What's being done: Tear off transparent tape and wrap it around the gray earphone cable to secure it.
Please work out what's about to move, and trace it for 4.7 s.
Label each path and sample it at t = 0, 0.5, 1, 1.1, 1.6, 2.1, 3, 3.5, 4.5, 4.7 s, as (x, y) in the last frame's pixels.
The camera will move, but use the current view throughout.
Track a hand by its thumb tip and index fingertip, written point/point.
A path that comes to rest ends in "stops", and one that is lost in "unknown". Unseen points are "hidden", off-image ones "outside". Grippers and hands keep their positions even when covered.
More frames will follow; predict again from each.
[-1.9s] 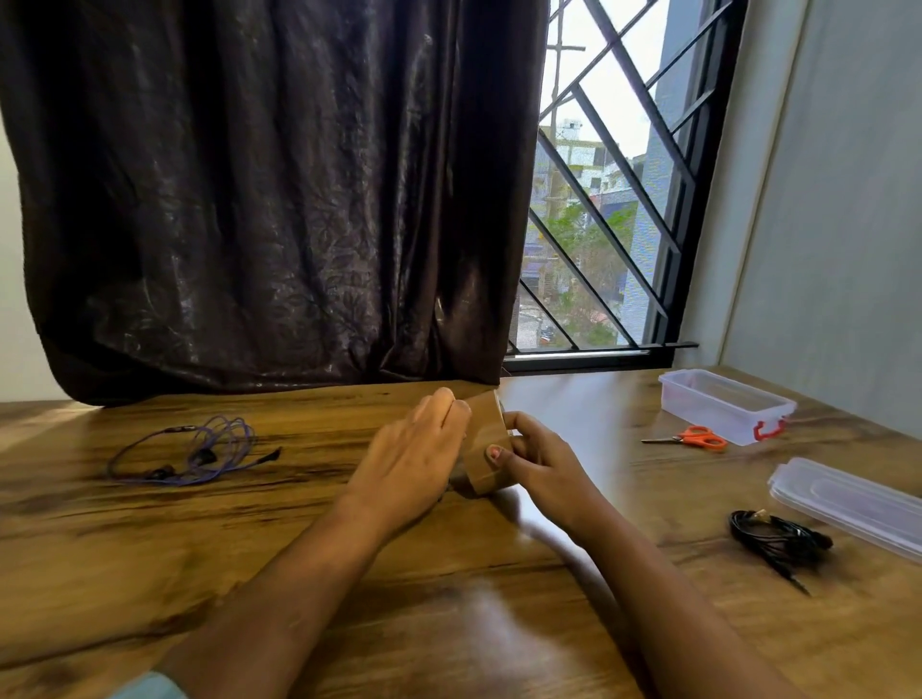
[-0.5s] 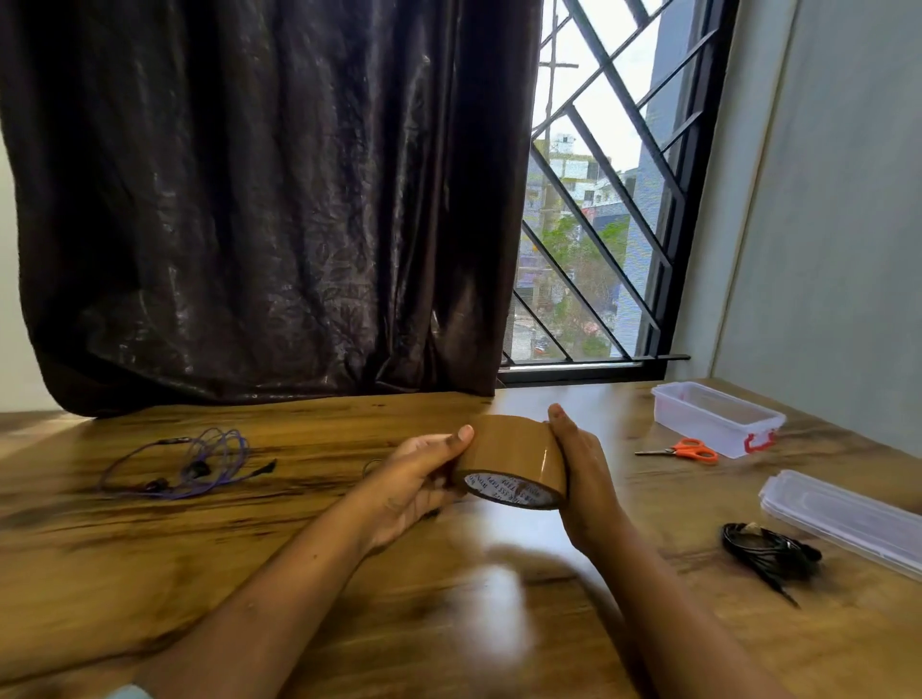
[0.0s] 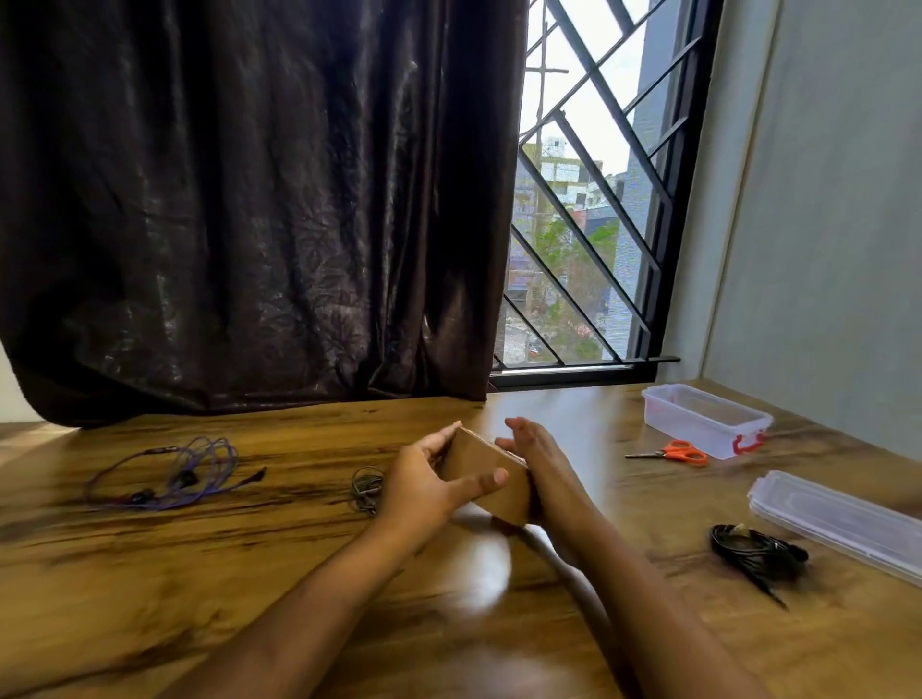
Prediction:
brown packing tape roll: (487, 474) (513, 469) (521, 514) (522, 513) (518, 510) (498, 471) (489, 458) (483, 466) stops
left hand: (507, 478)/(462, 418) (527, 478)/(496, 419) (515, 476)/(524, 435) (513, 475)/(520, 435) (496, 457)/(498, 452) (488, 450)/(480, 411) (490, 474)/(490, 426) (510, 489)/(455, 401) (504, 508)/(480, 402) (504, 508)/(475, 401)
right hand: (516, 420)/(500, 420) (521, 467)/(514, 421) (507, 468)/(501, 448) (502, 463)/(502, 448) (507, 442)/(504, 438) (503, 442)/(492, 432) (507, 444)/(484, 455) (509, 457)/(486, 459) (513, 456)/(511, 471) (511, 454)/(490, 467)

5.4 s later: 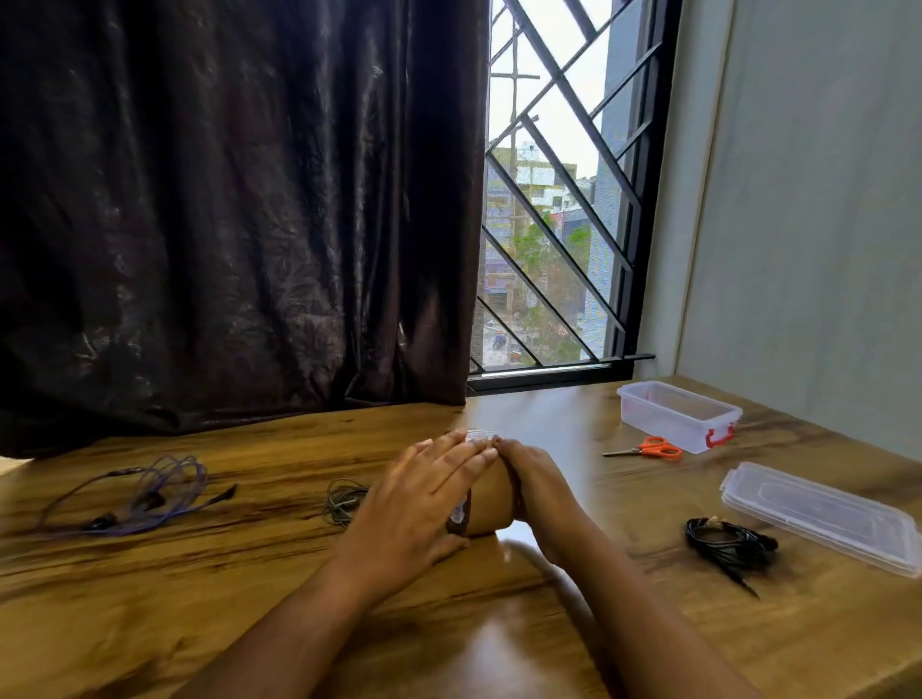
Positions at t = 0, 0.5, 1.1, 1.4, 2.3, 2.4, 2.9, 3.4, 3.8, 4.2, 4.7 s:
brown packing tape roll: (481, 487) (467, 483) (458, 466) (469, 467) (471, 470) (472, 471) (471, 469) (470, 473) stops
left hand: (473, 558)/(487, 445) (489, 537)/(442, 411) (477, 504)/(434, 419) (428, 460)/(436, 445) (436, 461)/(436, 467) (435, 463)/(437, 466) (427, 454)/(431, 457) (445, 467)/(453, 460) (445, 473)/(454, 462) (421, 490)/(443, 472) (427, 472)/(441, 459)
right hand: (492, 432)/(475, 443) (468, 461)/(465, 455) (478, 521)/(448, 480) (501, 518)/(471, 486) (507, 514)/(481, 491) (507, 515)/(480, 489) (506, 515)/(488, 495) (502, 522)/(477, 497) (507, 510)/(480, 486) (518, 503)/(479, 487) (514, 511)/(480, 491)

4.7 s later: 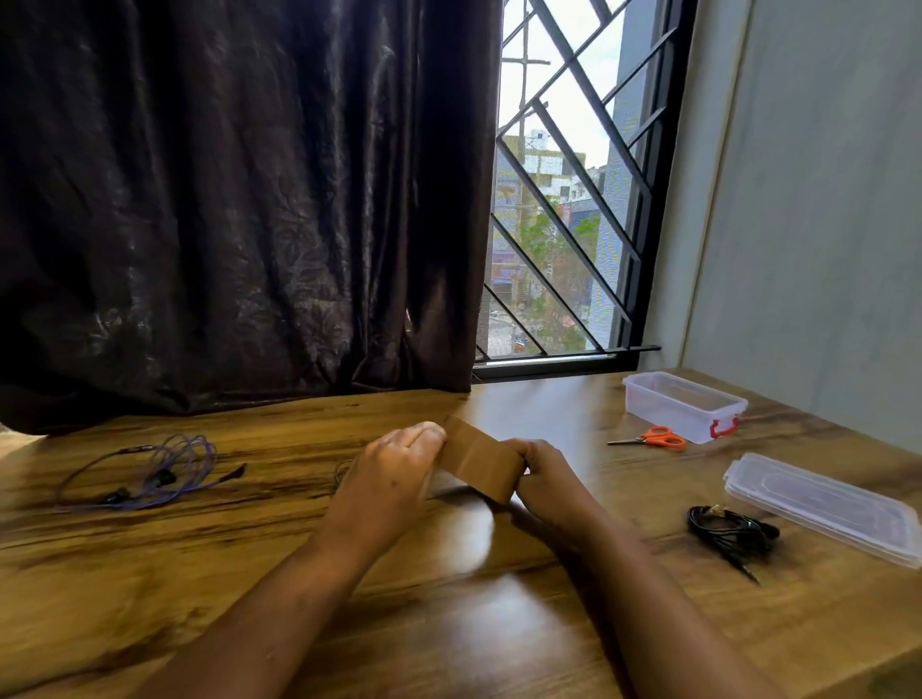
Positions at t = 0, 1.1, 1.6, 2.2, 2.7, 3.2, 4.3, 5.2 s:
brown packing tape roll: (478, 460) (459, 456) (456, 455) (448, 455) (458, 460) stops
left hand: (434, 454)/(447, 442) (484, 509)/(446, 398) (485, 498)/(442, 399) (472, 472)/(433, 399) (480, 481)/(443, 399) (457, 456)/(443, 403) (452, 443)/(456, 442) (434, 456)/(442, 448)
right hand: (518, 494)/(485, 475) (467, 462)/(455, 470) (471, 463)/(451, 462) (465, 464)/(446, 450) (476, 439)/(469, 454) (483, 452)/(454, 450) (479, 431)/(461, 435) (465, 446)/(455, 451)

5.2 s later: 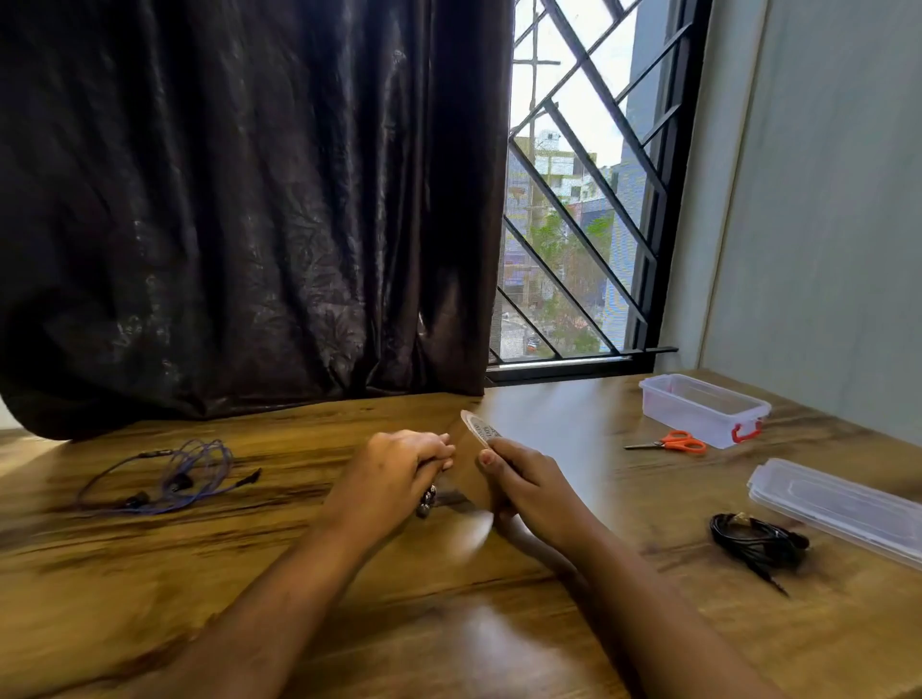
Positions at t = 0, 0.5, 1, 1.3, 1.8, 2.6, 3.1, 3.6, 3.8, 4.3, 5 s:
left hand: (448, 462)/(456, 454) (460, 461)/(466, 446) (465, 450)/(471, 452) (465, 448)/(469, 451) (470, 454)/(482, 443) (458, 452)/(475, 441) (447, 451)/(466, 443) (468, 449)/(474, 444) (467, 450)/(474, 446) (462, 452)/(481, 437) (452, 450)/(465, 444)
right hand: (480, 452)/(469, 457) (495, 438)/(485, 460) (504, 428)/(494, 457) (504, 427)/(491, 453) (501, 428)/(497, 464) (500, 424)/(483, 452) (489, 426)/(486, 470) (505, 421)/(487, 445) (506, 420)/(488, 443) (503, 426)/(496, 460) (501, 421)/(492, 460)

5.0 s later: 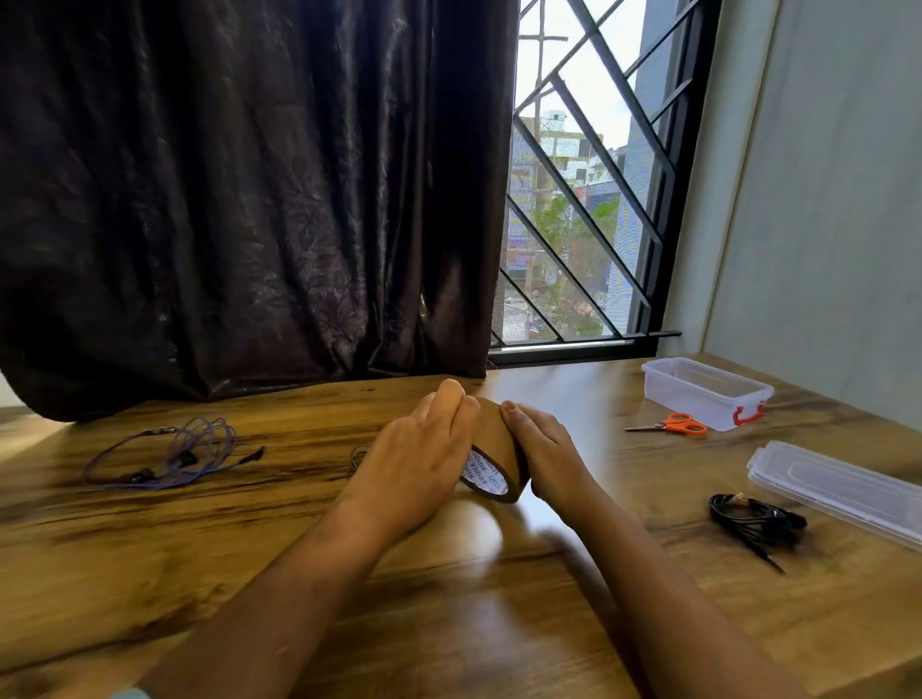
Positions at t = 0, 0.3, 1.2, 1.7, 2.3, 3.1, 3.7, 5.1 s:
brown packing tape roll: (487, 451) (485, 451) (491, 453) (499, 452) (503, 451) (479, 454) (479, 469) (476, 474)
left hand: (454, 428)/(467, 422) (445, 417)/(458, 409) (471, 446)/(477, 446) (460, 452)/(486, 432) (468, 435)/(480, 423) (492, 444)/(478, 388) (495, 447)/(477, 397) (494, 440)/(467, 393)
right hand: (503, 401)/(494, 439) (503, 399)/(501, 440) (499, 403)/(499, 452) (509, 398)/(499, 443) (515, 397)/(507, 440) (500, 406)/(488, 399) (493, 427)/(484, 408) (496, 421)/(483, 416)

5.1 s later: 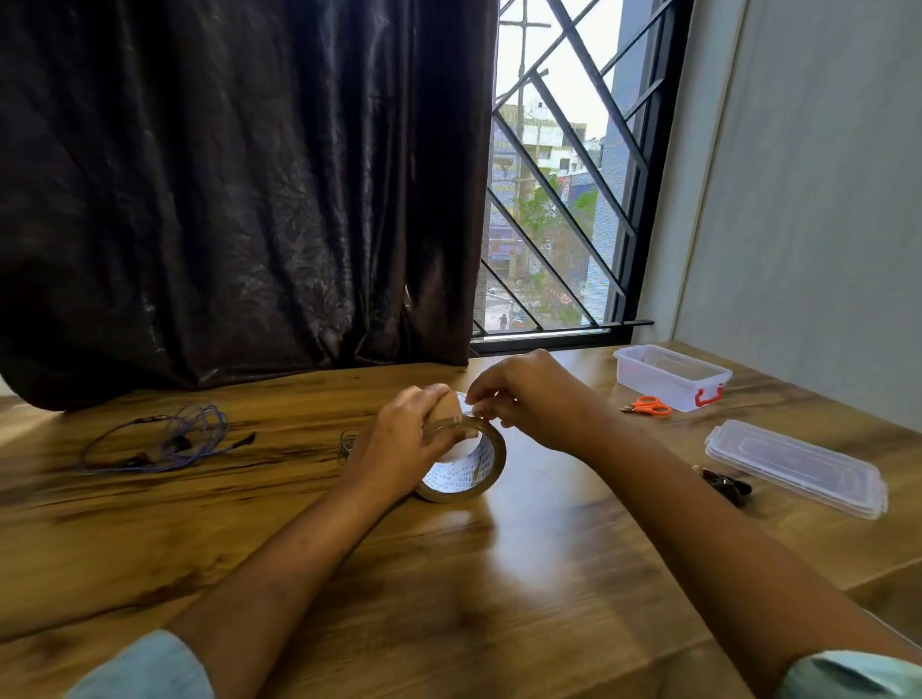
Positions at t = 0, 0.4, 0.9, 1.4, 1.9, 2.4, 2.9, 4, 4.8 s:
brown packing tape roll: (458, 451) (459, 451) (461, 450) (471, 449) (474, 437) (479, 436) (476, 435) (484, 427) (466, 420)
orange-handled scissors: (641, 408) (641, 408) (641, 408) (641, 408) (641, 408) (641, 408) (641, 408) (580, 442) (549, 488)
left hand: (474, 420)/(450, 378) (481, 423)/(453, 379) (488, 425)/(457, 376) (484, 420)/(461, 381) (489, 435)/(466, 381) (493, 437)/(467, 382) (489, 433)/(462, 378) (495, 438)/(474, 375) (477, 427)/(455, 376)
right hand: (476, 402)/(464, 398) (479, 403)/(472, 408) (503, 431)/(496, 415) (497, 401)/(493, 393) (490, 406)/(483, 410) (495, 417)/(486, 415) (500, 417)/(486, 412) (603, 435)/(596, 428) (564, 472)/(564, 468)

